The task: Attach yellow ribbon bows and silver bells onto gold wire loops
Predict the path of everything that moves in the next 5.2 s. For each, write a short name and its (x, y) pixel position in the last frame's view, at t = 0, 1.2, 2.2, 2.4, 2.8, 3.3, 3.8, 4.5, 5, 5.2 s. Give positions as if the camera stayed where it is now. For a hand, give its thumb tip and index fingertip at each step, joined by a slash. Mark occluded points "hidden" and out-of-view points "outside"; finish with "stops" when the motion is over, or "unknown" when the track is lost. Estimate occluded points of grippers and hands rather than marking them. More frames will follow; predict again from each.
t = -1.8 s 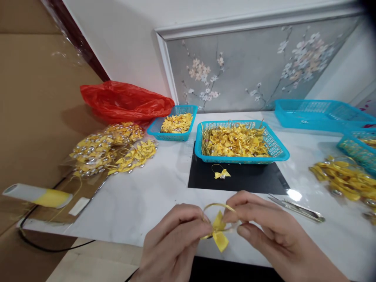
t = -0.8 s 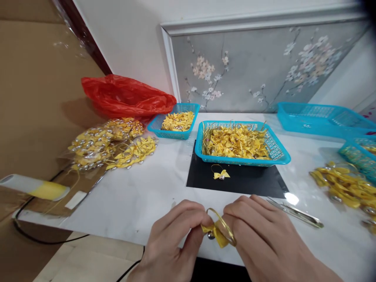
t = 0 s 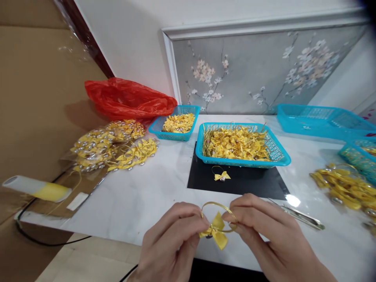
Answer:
yellow bow with silver bell on gold loop: (216, 229) hidden (117, 166) stops
yellow bow with silver bell on gold loop: hidden hidden (243, 150) (248, 158) (237, 211) (236, 209) (243, 226) (246, 209) (248, 202) (243, 208)
left hand: (191, 227)/(211, 232) (107, 177)/(107, 179) unknown
right hand: (234, 223)/(223, 227) (227, 232)/(218, 241) (240, 144)/(242, 151) (252, 145)/(251, 157) (242, 197)/(242, 209) (245, 212)/(241, 206) (251, 219)/(251, 219) (262, 216)/(256, 206) (256, 198)/(255, 211) (248, 202)/(248, 218)

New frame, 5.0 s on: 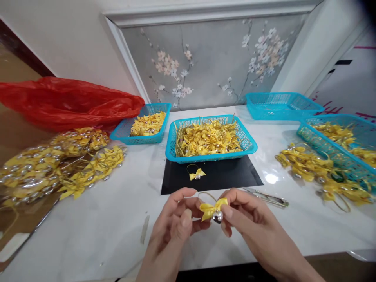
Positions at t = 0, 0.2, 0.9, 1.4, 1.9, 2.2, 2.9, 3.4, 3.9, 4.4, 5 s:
yellow bow with silver bell on gold loop: (214, 210) (209, 218) (202, 216) (197, 213) (197, 218) (196, 218) (196, 223) (197, 227) (195, 230) (196, 233) (188, 235)
left hand: (190, 208)/(195, 193) (204, 216)/(208, 217) (198, 218)/(201, 228) (194, 216)/(198, 224) (189, 216)/(188, 228) (191, 216)/(195, 232) (192, 218)/(186, 239) (172, 211)/(189, 212) (189, 221)/(185, 225) (193, 222)/(189, 219) (183, 230)/(178, 213)
right hand: (221, 204)/(223, 217) (213, 210)/(216, 227) (191, 230)/(201, 251) (191, 229)/(193, 242) (208, 226)/(205, 234) (193, 231)/(195, 241) (201, 230)/(201, 237) (203, 210)/(209, 230) (197, 232)/(199, 210) (202, 231)/(201, 226) (197, 225)/(200, 240)

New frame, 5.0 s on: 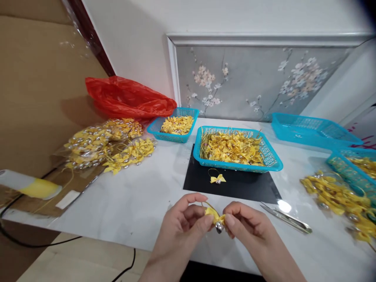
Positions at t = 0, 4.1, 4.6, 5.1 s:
yellow bow with silver bell on gold loop: (216, 219) (102, 172) stops
right hand: (225, 213)/(224, 229) (225, 142)/(224, 141) (234, 146)/(230, 149) (234, 137)/(234, 133)

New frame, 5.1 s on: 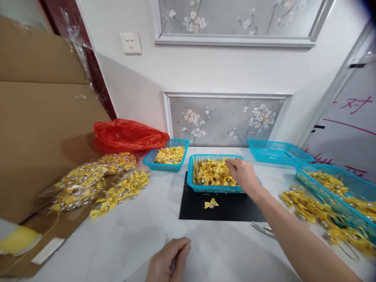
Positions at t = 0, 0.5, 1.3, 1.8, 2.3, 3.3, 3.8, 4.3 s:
yellow bow with silver bell on gold loop: hidden hidden (236, 168) (242, 221) (240, 233) (252, 239) (293, 201) (308, 234)
right hand: (224, 163)/(223, 160) (230, 162)/(231, 157) (233, 158)/(229, 160) (247, 203)/(240, 204) (255, 246)/(248, 223) (251, 234)/(254, 245) (296, 206)/(292, 209) (317, 228)/(321, 228)

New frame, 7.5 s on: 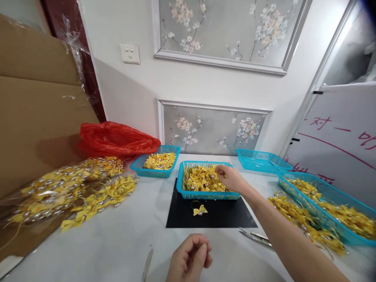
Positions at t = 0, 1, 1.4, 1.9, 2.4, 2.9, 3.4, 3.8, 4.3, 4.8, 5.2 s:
yellow bow with silver bell on gold loop: hidden (223, 250) (233, 250) (239, 257) (242, 267) (233, 261) (229, 257) (229, 253) (258, 206) hidden hidden
right hand: (213, 175)/(212, 171) (231, 231)/(231, 237) (238, 247)/(238, 245) (247, 252)/(246, 246) (250, 258)/(245, 261) (241, 240)/(244, 274) (240, 240)/(239, 269) (234, 238)/(244, 276) (270, 209)/(267, 220) (276, 193)/(271, 193) (220, 177)/(221, 174)

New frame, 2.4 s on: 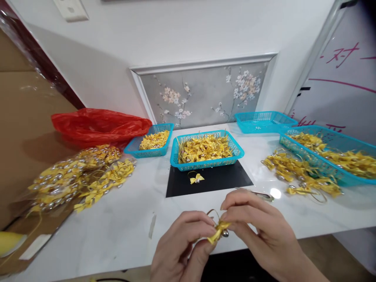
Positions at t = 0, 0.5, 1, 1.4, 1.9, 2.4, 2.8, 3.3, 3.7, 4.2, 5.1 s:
yellow bow with silver bell on gold loop: (219, 230) (211, 226) (208, 222) (209, 218) (245, 170) hidden hidden hidden hidden hidden hidden
yellow bow with silver bell on gold loop: hidden hidden hidden hidden hidden hidden hidden (207, 181) (203, 206) (212, 213) (212, 225)
right hand: (229, 220)/(221, 225) (220, 207)/(223, 233) (220, 206)/(219, 229) (215, 205)/(224, 234) (256, 171)/(254, 181) (267, 153)/(263, 154) (211, 148)/(212, 144) (209, 158)/(211, 175) (207, 187)/(208, 202) (223, 192)/(213, 183) (221, 204)/(225, 226)

